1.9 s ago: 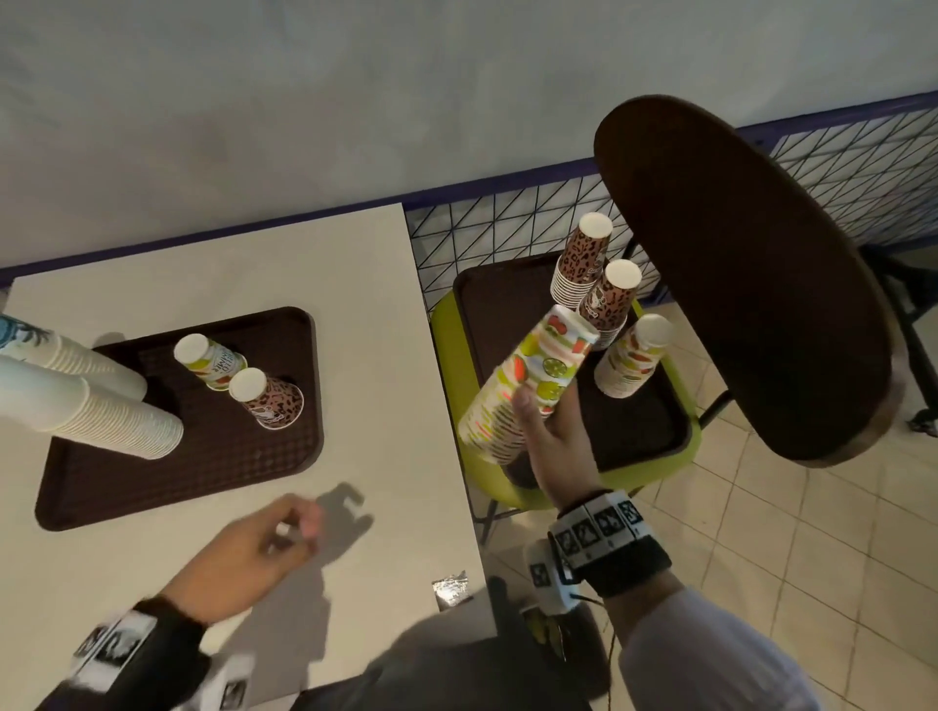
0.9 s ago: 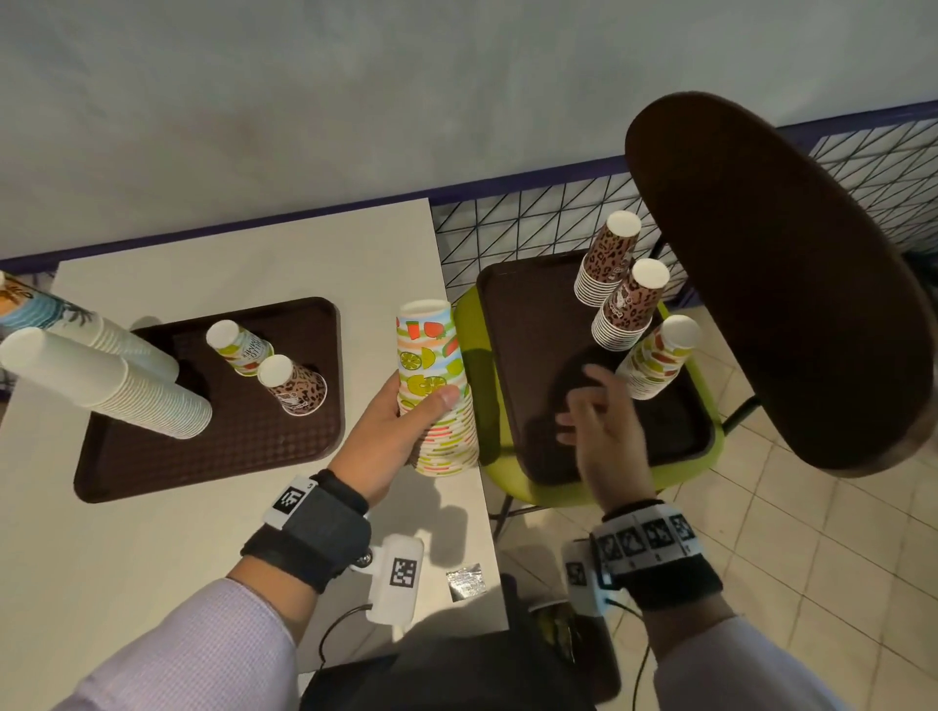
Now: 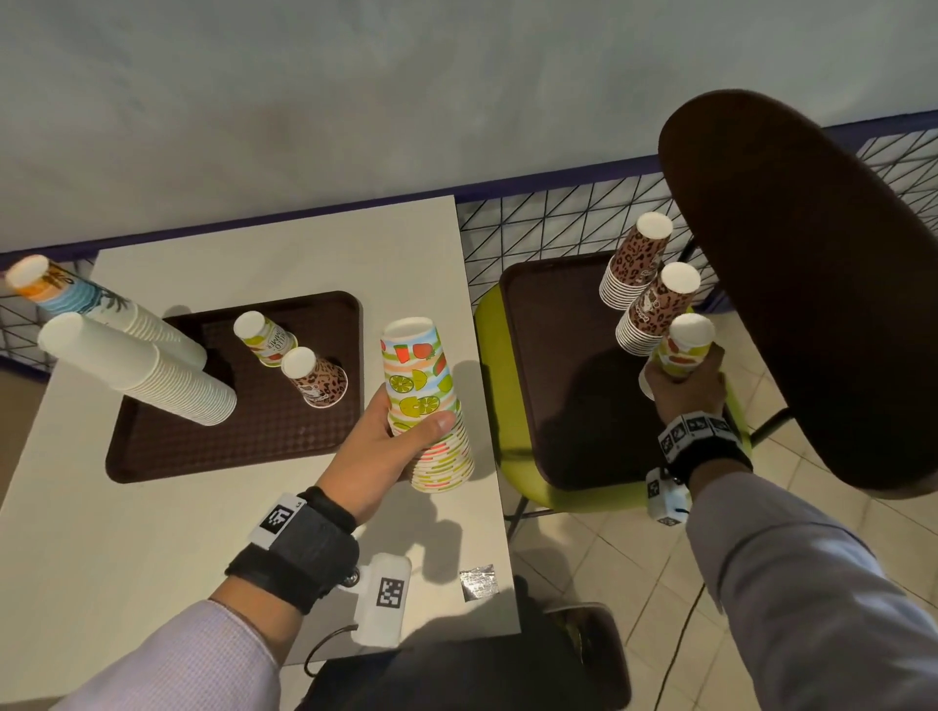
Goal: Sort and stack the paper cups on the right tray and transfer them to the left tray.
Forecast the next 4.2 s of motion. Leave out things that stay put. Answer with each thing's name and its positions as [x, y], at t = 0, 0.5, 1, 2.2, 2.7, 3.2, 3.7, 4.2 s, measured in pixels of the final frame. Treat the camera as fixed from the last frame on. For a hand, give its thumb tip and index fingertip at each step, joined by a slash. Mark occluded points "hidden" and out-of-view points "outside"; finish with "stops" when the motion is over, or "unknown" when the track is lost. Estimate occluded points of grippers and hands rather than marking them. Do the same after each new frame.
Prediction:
tall stack of fruit-print cups: [427, 405] [385, 430] [203, 459] [13, 469] outside [27, 416] [34, 416] hidden
shorter stack of fruit-print cups: [677, 355] [625, 383] [319, 371] [110, 324] outside stops
left hand: [445, 419]/[438, 384] [407, 449]/[398, 408] [218, 475]/[231, 429] [2, 485]/[55, 442] outside/[23, 416] outside/[40, 393] outside unknown
right hand: [648, 365]/[703, 344] [597, 393]/[642, 364] [349, 385]/[370, 349] [214, 338]/[256, 317] [167, 357]/[198, 317] [28, 430]/[72, 395] outside/[52, 396] unknown

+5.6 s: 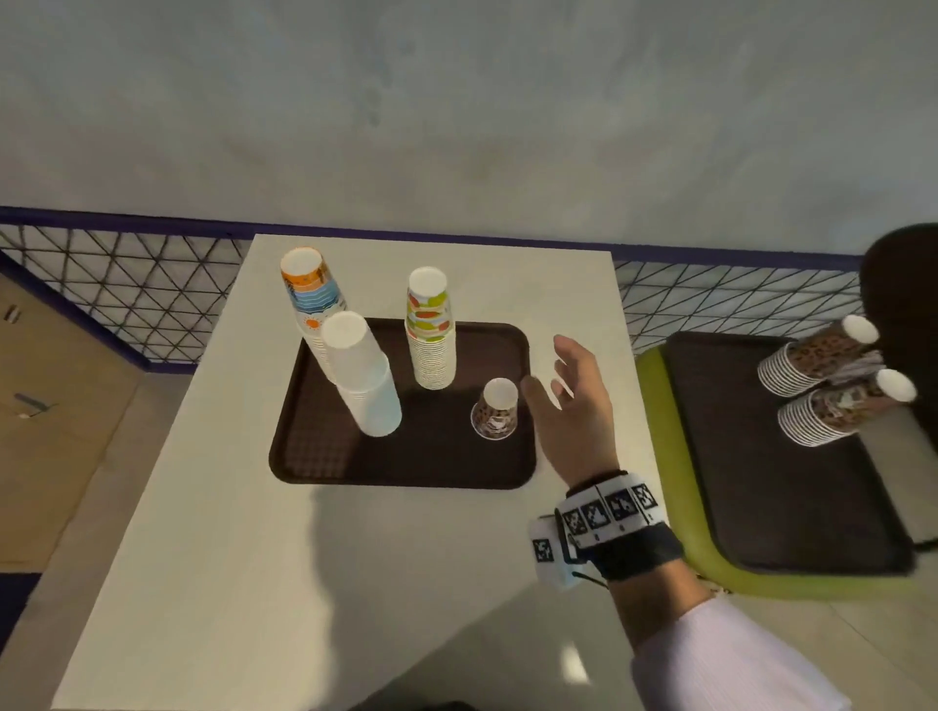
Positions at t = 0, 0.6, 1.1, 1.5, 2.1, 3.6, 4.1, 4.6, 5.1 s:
stack of leopard-print cups with logo: [843, 408] [843, 408] hidden hidden hidden [674, 429] [655, 439] [629, 450] [488, 477]
stack of leopard-print cups: [816, 356] [816, 356] [816, 356] [816, 356] [816, 356] [805, 356] [786, 347] [786, 415] [630, 443]

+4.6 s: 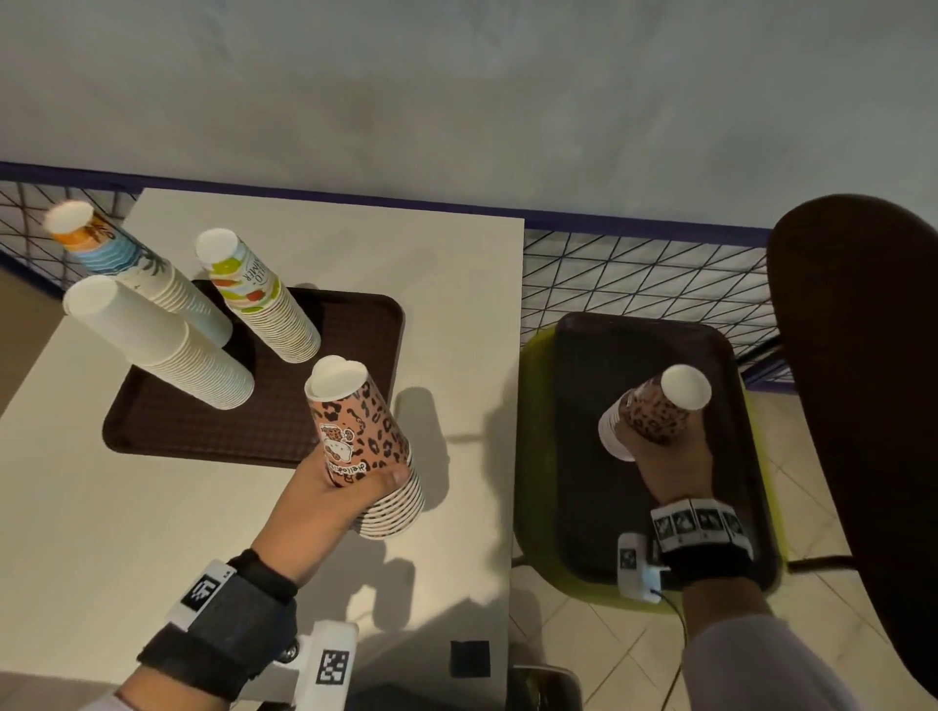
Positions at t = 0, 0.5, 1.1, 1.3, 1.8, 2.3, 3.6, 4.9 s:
tall stack of fruit-print cups: [252, 287] [252, 287] [252, 287] [252, 287] [252, 287] [252, 287] [252, 287] [267, 303]
stack of leopard-print cups with logo: [365, 449] [227, 464] [143, 460] [136, 463] [128, 463] [170, 442] [336, 340] [334, 352]
stack of leopard-print cups: [655, 412] [414, 439] [319, 351] [312, 368] [302, 380] [150, 394] hidden hidden
left hand: [409, 476]/[396, 434] [219, 495]/[242, 447] [71, 495]/[123, 442] [58, 499]/[113, 444] [20, 501]/[101, 440] [23, 476]/[100, 405] [122, 371]/[102, 298] [248, 291]/[252, 235]
right hand: [617, 432]/[668, 397] [371, 467]/[415, 424] [287, 358]/[341, 337] [283, 379]/[341, 352] [271, 399]/[351, 361] [74, 453]/[124, 404] [248, 370]/[307, 319] [268, 351]/[300, 306]

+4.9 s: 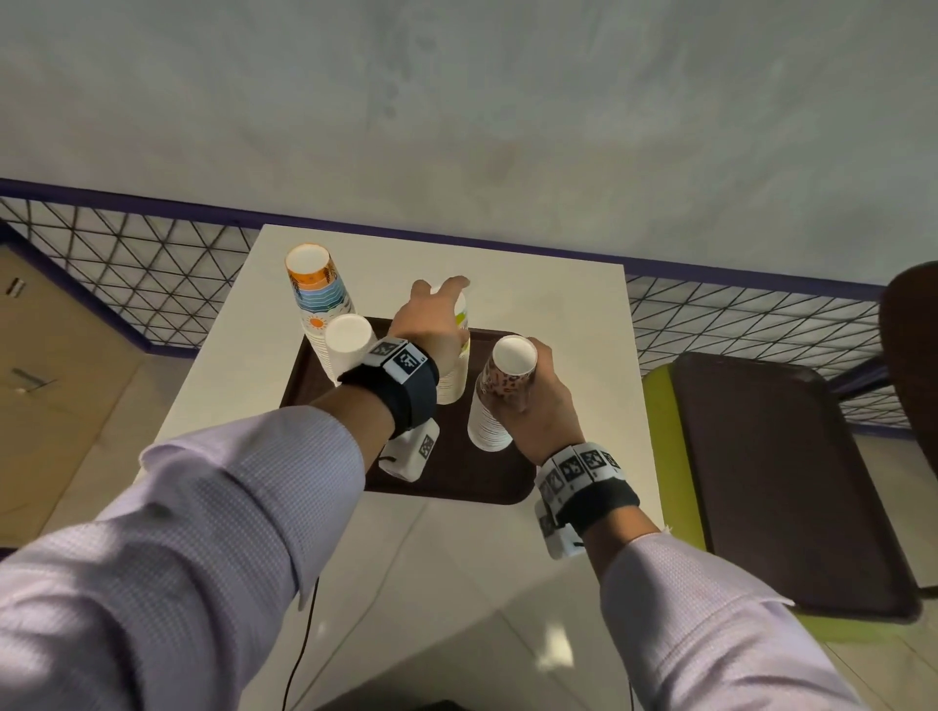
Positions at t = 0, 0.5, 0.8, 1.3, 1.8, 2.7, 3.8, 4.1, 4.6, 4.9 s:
tall stack of fruit-print cups: [456, 340] [455, 360] [454, 361] [447, 354] [447, 354] [447, 354] [447, 354] [447, 354] [425, 368] [422, 370]
stack of leopard-print cups with logo: [503, 387] [513, 369] [513, 367] [513, 370] [513, 384] [457, 365] stops
stack of orange and blue beach-print cups: [321, 303] [321, 303] [321, 303] [321, 303] [321, 303] [302, 317] [279, 350] [278, 349] [275, 314] [275, 314]
stack of plain white cups: [352, 350] [352, 350] [352, 350] [352, 350] [352, 350] [336, 382] [334, 360] [329, 359] [340, 371] [355, 367]
left hand: [461, 330]/[464, 279] [463, 353]/[468, 297] [458, 355]/[471, 301] [469, 354]/[458, 270] [381, 338]/[355, 262] [302, 298]/[285, 214] [276, 332]/[286, 272] [285, 334]/[288, 269] [365, 350]/[387, 277] [355, 338]/[387, 294]
right hand: [485, 386]/[515, 345] [491, 368]/[528, 324] [491, 370]/[529, 326] [493, 379]/[549, 328] [495, 397]/[522, 368] [309, 361]/[351, 285] [334, 344]/[349, 291] [312, 339]/[346, 267] [407, 344]/[427, 294] [416, 351]/[424, 326]

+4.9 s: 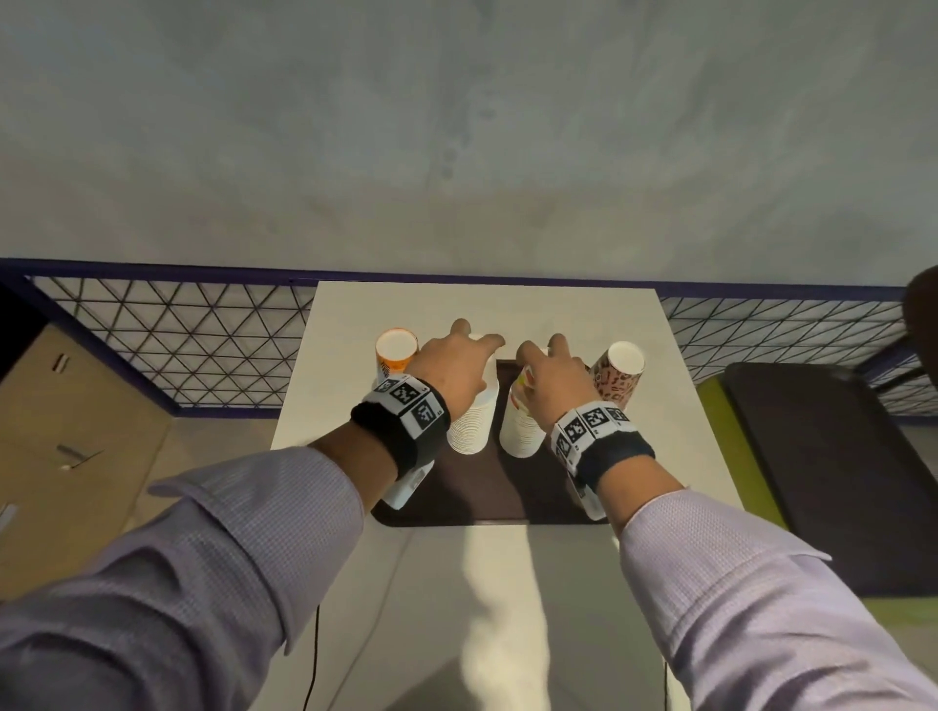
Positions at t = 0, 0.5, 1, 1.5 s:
stack of leopard-print cups with logo: [614, 380] [614, 380] [605, 396] [603, 400]
right hand: [520, 385]/[524, 362] [593, 347]/[603, 306] [615, 371]/[613, 329] [598, 393]/[604, 339]

